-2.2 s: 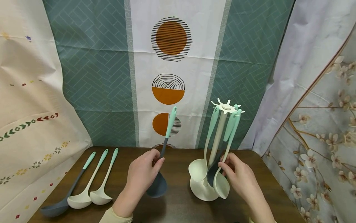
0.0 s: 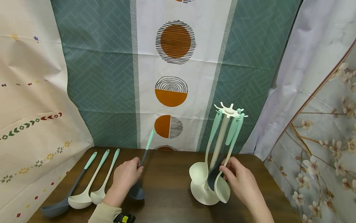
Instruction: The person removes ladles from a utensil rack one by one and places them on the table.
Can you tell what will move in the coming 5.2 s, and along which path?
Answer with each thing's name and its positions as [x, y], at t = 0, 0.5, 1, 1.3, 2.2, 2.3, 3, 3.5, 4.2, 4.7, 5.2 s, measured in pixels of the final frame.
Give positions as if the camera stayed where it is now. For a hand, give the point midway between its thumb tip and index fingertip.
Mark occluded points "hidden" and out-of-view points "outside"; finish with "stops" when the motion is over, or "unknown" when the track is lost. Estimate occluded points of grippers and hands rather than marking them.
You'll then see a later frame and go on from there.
dark gray ladle with mint handle: [143, 162] [139, 163] [134, 165] [131, 167] [126, 168] [125, 168] [122, 169] stops
left hand: [138, 170] [134, 171] [129, 173] [127, 173] [121, 174] [121, 175] [118, 177] [118, 178] [117, 179] [117, 171] [120, 159]

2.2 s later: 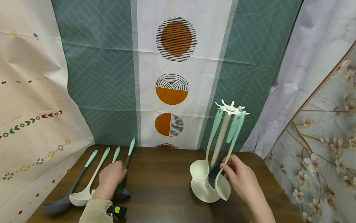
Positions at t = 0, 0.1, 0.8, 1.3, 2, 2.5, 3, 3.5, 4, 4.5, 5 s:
left hand: [122, 172] [121, 172] [119, 175] [118, 176] [118, 176] [117, 169] [121, 157] [130, 148] [143, 143] [157, 143] [173, 144]

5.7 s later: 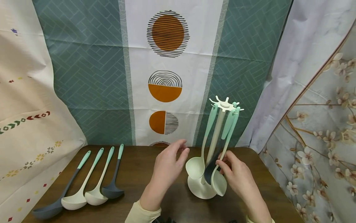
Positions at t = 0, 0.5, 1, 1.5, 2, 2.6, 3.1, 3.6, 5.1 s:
left hand: [186, 147] [197, 149] [202, 150] [202, 155] [202, 157] [202, 156] [201, 156] stops

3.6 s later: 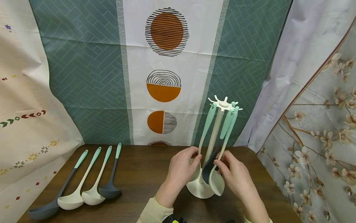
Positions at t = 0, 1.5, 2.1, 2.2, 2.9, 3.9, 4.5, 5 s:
white ladle with mint handle: [201, 144] [199, 143] [197, 142] [197, 142] [196, 140] [187, 143] [175, 148] [170, 150]
left hand: [199, 156] [197, 155] [196, 154] [196, 154] [196, 154] [186, 157] [174, 160] [167, 162]

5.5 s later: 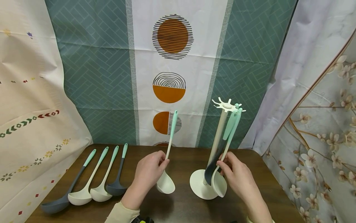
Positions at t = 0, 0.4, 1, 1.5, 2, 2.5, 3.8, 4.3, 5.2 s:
white ladle with mint handle: [168, 152] [160, 153] [157, 158] [154, 161] [151, 162] [148, 166] [134, 170] [133, 171] [136, 169]
left hand: [165, 162] [160, 163] [154, 166] [151, 169] [148, 170] [144, 174] [132, 177] [130, 178] [138, 162]

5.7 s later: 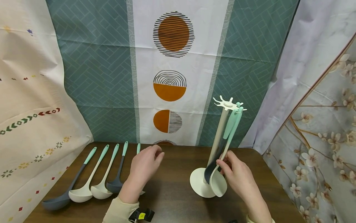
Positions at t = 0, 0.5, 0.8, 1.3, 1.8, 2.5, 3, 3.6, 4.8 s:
left hand: [160, 155] [173, 154] [180, 154] [189, 156] [190, 156] [202, 155] [211, 158] stops
right hand: [217, 162] [217, 163] [218, 163] [216, 164] [218, 161] [230, 145] [225, 145] [222, 149] [223, 158]

